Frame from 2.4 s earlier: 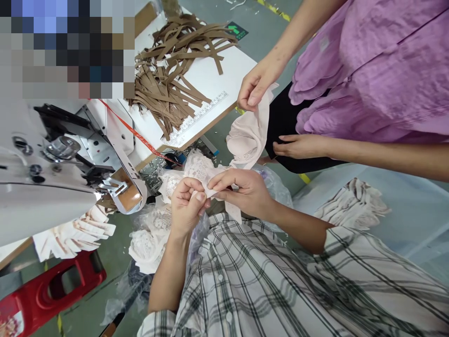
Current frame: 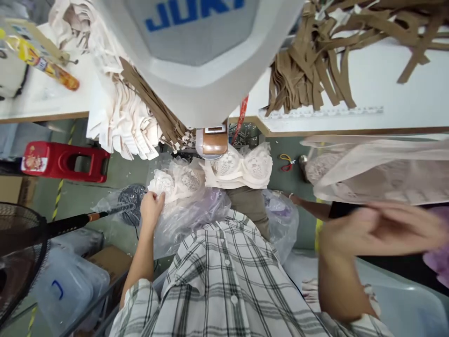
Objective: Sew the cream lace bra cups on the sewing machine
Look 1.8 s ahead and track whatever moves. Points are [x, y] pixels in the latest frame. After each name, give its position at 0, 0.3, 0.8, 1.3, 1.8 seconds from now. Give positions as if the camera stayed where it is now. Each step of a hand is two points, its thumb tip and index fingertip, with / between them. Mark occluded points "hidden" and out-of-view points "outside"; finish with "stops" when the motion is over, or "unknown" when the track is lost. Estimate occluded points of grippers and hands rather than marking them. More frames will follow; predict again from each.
cream lace bra with brown straps: [175, 182] [175, 180] [208, 186] [262, 207] [216, 222]

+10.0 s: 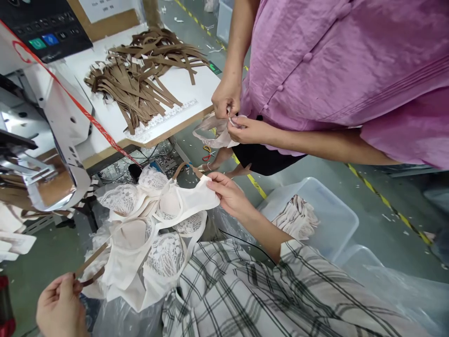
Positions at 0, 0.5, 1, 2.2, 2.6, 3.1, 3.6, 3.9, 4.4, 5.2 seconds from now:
cream lace bra with brown straps: [153, 223] [153, 220] [165, 203] [165, 203] [166, 202] [167, 202] [167, 202] [166, 202] [160, 211] [160, 202]
left hand: [74, 275]/[67, 277] [72, 272]/[68, 276] [89, 261]/[89, 263] [97, 262]/[97, 264] [99, 261]/[98, 263] [100, 260]/[99, 263] [102, 260]/[101, 262] [102, 259]/[102, 261] [142, 210]/[141, 185] [155, 188]/[157, 191]
right hand: [207, 182]/[206, 181] [199, 162]/[196, 166] [200, 144]/[201, 147] [196, 146]/[197, 152] [199, 143]/[203, 154] [198, 142]/[205, 154] [197, 143]/[206, 155] [197, 146]/[202, 155] [177, 183]/[181, 185] [180, 171]/[182, 179]

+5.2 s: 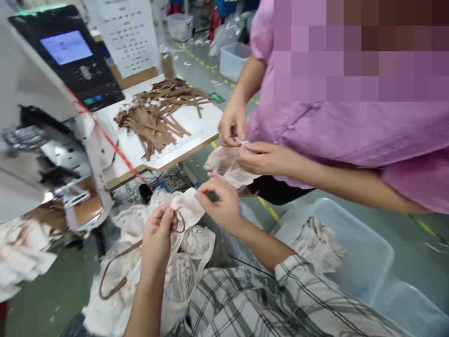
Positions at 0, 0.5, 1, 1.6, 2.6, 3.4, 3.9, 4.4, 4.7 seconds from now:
cream lace bra with brown straps: [181, 220] [192, 215] [193, 217] [194, 215] [192, 215] [193, 215] [192, 215] [195, 213] [196, 212]
left hand: [176, 207]/[177, 211] [181, 206]/[177, 213] [180, 211]/[176, 218] stops
right hand: [199, 193]/[200, 200] [205, 166]/[203, 169] [215, 179]/[211, 184] [220, 179]/[217, 184] [219, 178]/[218, 183] [225, 180]/[222, 186] [224, 201]/[222, 205] [211, 196]/[212, 197] [200, 224]/[205, 232]

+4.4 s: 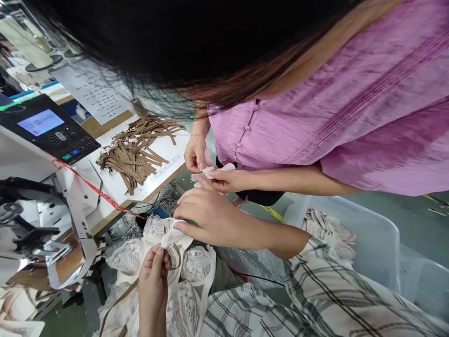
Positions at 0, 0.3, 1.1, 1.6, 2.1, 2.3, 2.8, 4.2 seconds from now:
cream lace bra with brown straps: [175, 245] [173, 246] [159, 257] [156, 256] [165, 227] [178, 224] [176, 236] [168, 240]
left hand: [164, 247]/[165, 253] [162, 247]/[162, 254] [156, 245]/[159, 250] [157, 239]/[162, 239] [170, 164]/[168, 168] [177, 164]/[174, 165] [187, 169]/[184, 172] [173, 179]/[173, 182]
right hand: [173, 233]/[177, 231] [174, 259]/[181, 265] [173, 238]/[168, 231] [167, 234]/[160, 231] [184, 204]/[183, 200] [190, 194]/[185, 187] [194, 219]/[190, 217] [177, 264]/[172, 271]

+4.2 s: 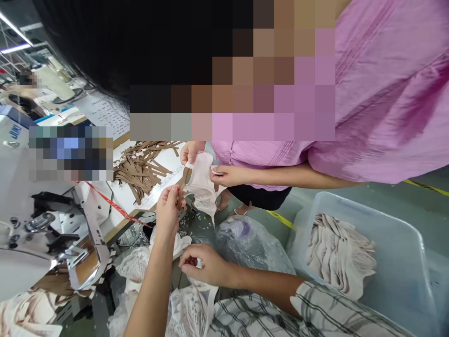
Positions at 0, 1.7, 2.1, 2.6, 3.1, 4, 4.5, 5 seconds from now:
cream lace bra with brown straps: [177, 242] [171, 255] [185, 250] [197, 234] [199, 240] [181, 259] [176, 257] [176, 259]
left hand: [179, 186]/[179, 188] [141, 232]/[137, 225] [170, 271]/[179, 264] [189, 252]/[199, 249] [187, 251]/[197, 250] [165, 259]/[167, 251] [167, 255]/[167, 248] [164, 258]/[164, 250]
right hand: [185, 266]/[181, 272] [189, 241]/[186, 253] [193, 235]/[181, 239] [205, 221]/[193, 220] [203, 222]/[199, 221] [193, 241]/[185, 242] [185, 219]/[191, 212] [187, 227]/[185, 224]

